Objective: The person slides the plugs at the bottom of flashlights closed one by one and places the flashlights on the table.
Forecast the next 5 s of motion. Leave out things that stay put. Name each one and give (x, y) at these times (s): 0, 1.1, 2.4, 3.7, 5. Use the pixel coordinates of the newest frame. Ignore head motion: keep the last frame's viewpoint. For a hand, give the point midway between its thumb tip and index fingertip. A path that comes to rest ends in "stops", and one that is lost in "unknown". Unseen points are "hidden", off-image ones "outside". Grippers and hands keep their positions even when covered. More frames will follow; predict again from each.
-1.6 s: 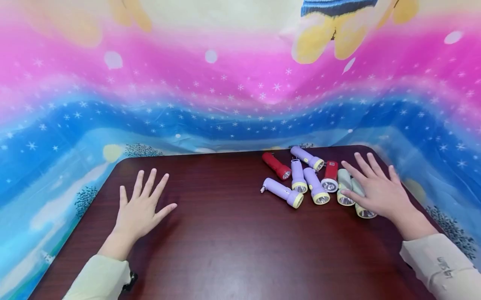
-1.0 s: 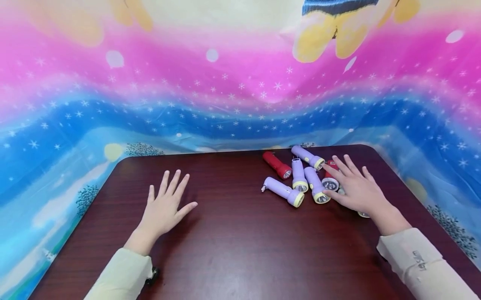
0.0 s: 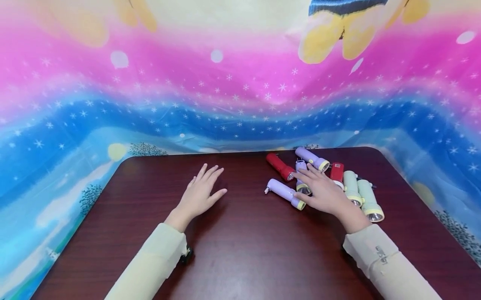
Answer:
purple flashlight with yellow rim: (286, 193) (286, 193) (284, 192) (270, 183) (261, 178)
left hand: (226, 180) (259, 178) (273, 183) (263, 166) (254, 160)
right hand: (296, 185) (284, 186) (281, 187) (269, 176) (262, 171)

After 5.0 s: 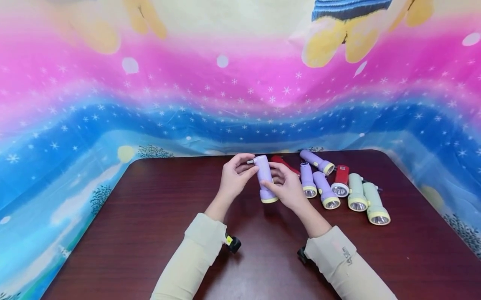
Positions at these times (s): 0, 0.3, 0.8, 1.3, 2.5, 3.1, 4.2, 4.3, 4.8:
purple flashlight with yellow rim: (265, 179) (264, 178) (263, 179) (264, 181) (264, 183) (258, 183) (229, 187) (225, 187) (218, 192)
left hand: (259, 162) (260, 161) (260, 162) (261, 164) (263, 167) (255, 166) (221, 172) (219, 172) (213, 178)
right hand: (266, 173) (266, 171) (266, 171) (267, 174) (266, 176) (259, 175) (229, 181) (226, 181) (221, 187)

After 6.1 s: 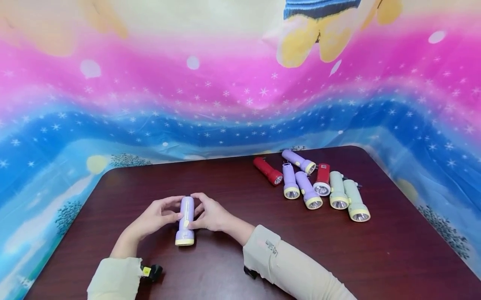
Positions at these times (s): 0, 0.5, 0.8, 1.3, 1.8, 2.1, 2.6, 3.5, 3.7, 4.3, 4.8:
right hand: (191, 212) (191, 215) (191, 214) (191, 217) (202, 217) (211, 213) (239, 196) (264, 169) stops

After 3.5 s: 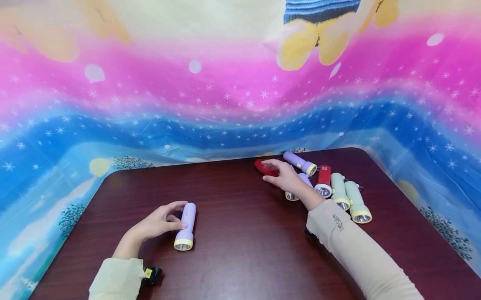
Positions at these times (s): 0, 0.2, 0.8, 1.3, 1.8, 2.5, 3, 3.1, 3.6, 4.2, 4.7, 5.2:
all-red flashlight: (268, 172) (268, 172) (267, 172) (267, 172) (267, 173) (266, 172) (266, 170) (266, 170) (264, 170) (264, 175) (262, 181) (258, 187)
right hand: (265, 170) (267, 168) (267, 167) (267, 167) (267, 168) (268, 167) (269, 165) (269, 166) (267, 167) (267, 171) (264, 177) (260, 182)

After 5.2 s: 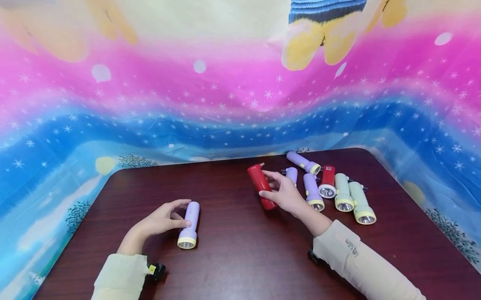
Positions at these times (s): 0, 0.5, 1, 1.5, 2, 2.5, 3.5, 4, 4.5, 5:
all-red flashlight: (262, 187) (257, 192) (255, 190) (253, 189) (251, 187) stops
left hand: (193, 213) (192, 211) (190, 200) (209, 187) (227, 174) (242, 167) (253, 167) stops
right hand: (263, 182) (259, 187) (255, 185) (254, 184) (252, 181) stops

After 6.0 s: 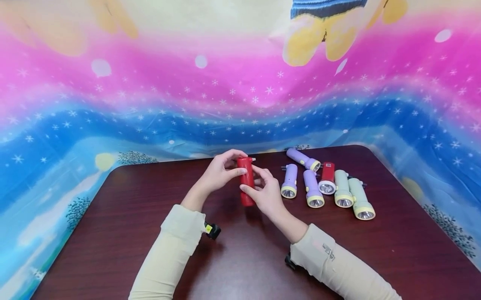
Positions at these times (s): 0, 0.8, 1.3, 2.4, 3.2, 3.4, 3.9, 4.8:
all-red flashlight: (247, 182) (250, 181) (249, 181) (249, 183) (249, 185) (248, 186) (243, 191) (237, 195)
left hand: (249, 164) (251, 163) (250, 163) (249, 165) (234, 170) (226, 170) (209, 177) (196, 196)
right hand: (247, 175) (250, 174) (250, 174) (252, 175) (249, 176) (248, 177) (245, 180) (238, 185)

